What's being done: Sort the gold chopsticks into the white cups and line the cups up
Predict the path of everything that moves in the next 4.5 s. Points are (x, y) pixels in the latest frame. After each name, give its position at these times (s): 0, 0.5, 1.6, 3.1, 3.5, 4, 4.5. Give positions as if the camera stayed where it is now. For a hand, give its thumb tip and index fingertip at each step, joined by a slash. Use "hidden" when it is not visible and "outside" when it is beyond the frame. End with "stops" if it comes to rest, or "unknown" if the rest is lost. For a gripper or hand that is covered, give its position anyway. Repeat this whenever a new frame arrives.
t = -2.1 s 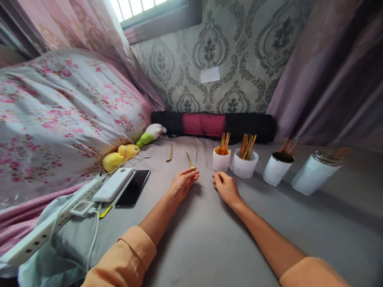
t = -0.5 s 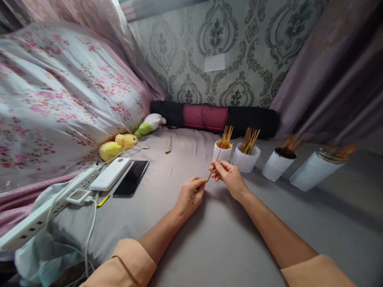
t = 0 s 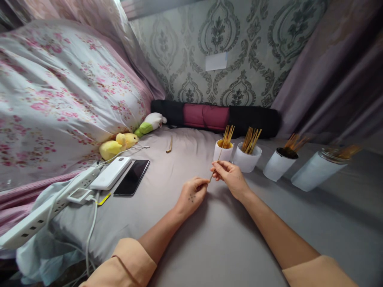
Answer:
gold chopstick: (217, 164) (217, 163) (218, 165) (223, 169) (223, 169) (225, 166) (224, 163)
left hand: (209, 185)/(214, 184) (211, 185)/(213, 183) (209, 189)/(210, 181) (212, 192)/(213, 186) (213, 193)/(214, 186) (214, 192)/(215, 187) (213, 188)/(213, 186)
right hand: (215, 163)/(212, 166) (216, 164)/(213, 167) (217, 164)/(212, 164) (231, 154)/(238, 144) (233, 152)/(237, 144) (237, 143)/(237, 143) (238, 140)/(238, 140)

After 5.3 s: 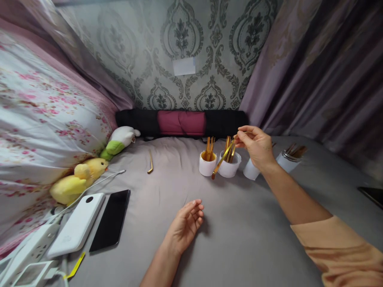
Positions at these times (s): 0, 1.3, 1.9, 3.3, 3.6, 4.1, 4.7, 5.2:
gold chopstick: (223, 158) (216, 148) (212, 150) (213, 149) stops
right hand: (240, 132)/(239, 129) (225, 130)/(223, 127) (218, 138)/(216, 136) (220, 139)/(218, 137) (222, 139)/(219, 137) (226, 140)/(223, 138) (227, 147)/(223, 148) (206, 174)/(203, 177)

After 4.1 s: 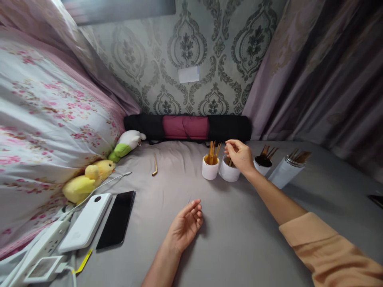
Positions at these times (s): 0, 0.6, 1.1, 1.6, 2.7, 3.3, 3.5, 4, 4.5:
right hand: (228, 144)/(225, 143) (229, 151)/(225, 153) (209, 177)/(205, 181) (206, 184)/(203, 189) (206, 187)/(202, 190) stops

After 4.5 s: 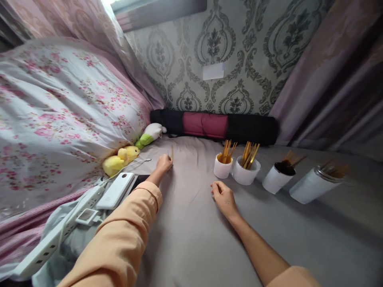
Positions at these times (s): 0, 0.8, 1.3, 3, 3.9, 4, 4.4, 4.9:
gold chopstick: (172, 155) (174, 155) (174, 155) (175, 155) (181, 158) (182, 159) (188, 163) (196, 170)
left hand: (170, 163)/(171, 162) (171, 164)/(172, 163) (171, 164)/(172, 163) (173, 158)/(173, 159) (182, 166)/(183, 163) (183, 167)/(184, 164) (190, 176)/(190, 172) (201, 184)/(201, 180)

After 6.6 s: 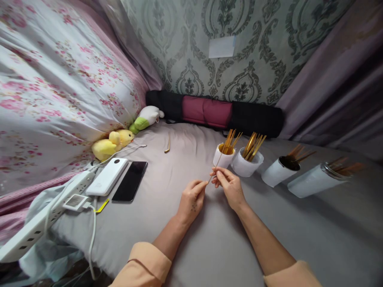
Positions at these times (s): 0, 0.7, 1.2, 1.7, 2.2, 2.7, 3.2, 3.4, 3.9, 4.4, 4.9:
gold chopstick: (216, 166) (219, 167) (219, 169) (221, 170) (222, 172) (224, 172) (226, 173) (226, 173) (225, 173) (236, 159) (248, 135)
left hand: (205, 189)/(211, 182) (206, 189)/(212, 184) (211, 191)/(212, 185) (210, 189)/(214, 187) (212, 194)/(214, 187) (213, 196)/(214, 189) (213, 196)/(214, 190) (213, 197)/(215, 190) (213, 195)/(215, 190) (209, 190)/(212, 188) (207, 189)/(211, 187)
right hand: (218, 172)/(213, 169) (218, 172)/(213, 170) (219, 171)/(215, 170) (221, 171)/(216, 171) (223, 172)/(217, 171) (231, 164)/(225, 162) (239, 154)/(237, 149) (239, 153)/(242, 145) (242, 151)/(243, 147) (261, 134)/(262, 131) (274, 112)/(278, 107)

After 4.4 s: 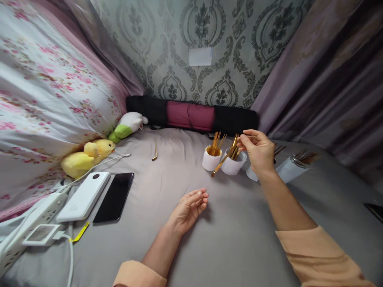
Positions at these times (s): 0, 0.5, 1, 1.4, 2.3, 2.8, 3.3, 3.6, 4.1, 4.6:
gold chopstick: (224, 159) (232, 137) (226, 137) (222, 141) (217, 146) (217, 145) stops
right hand: (243, 136)/(244, 132) (252, 116)/(254, 112) (239, 117)/(241, 113) (231, 122)/(231, 119) (222, 133)/(220, 132) (223, 133)/(221, 132) (226, 133)/(222, 132) (227, 133)/(222, 131) (230, 132)/(224, 130) (233, 132)/(228, 130)

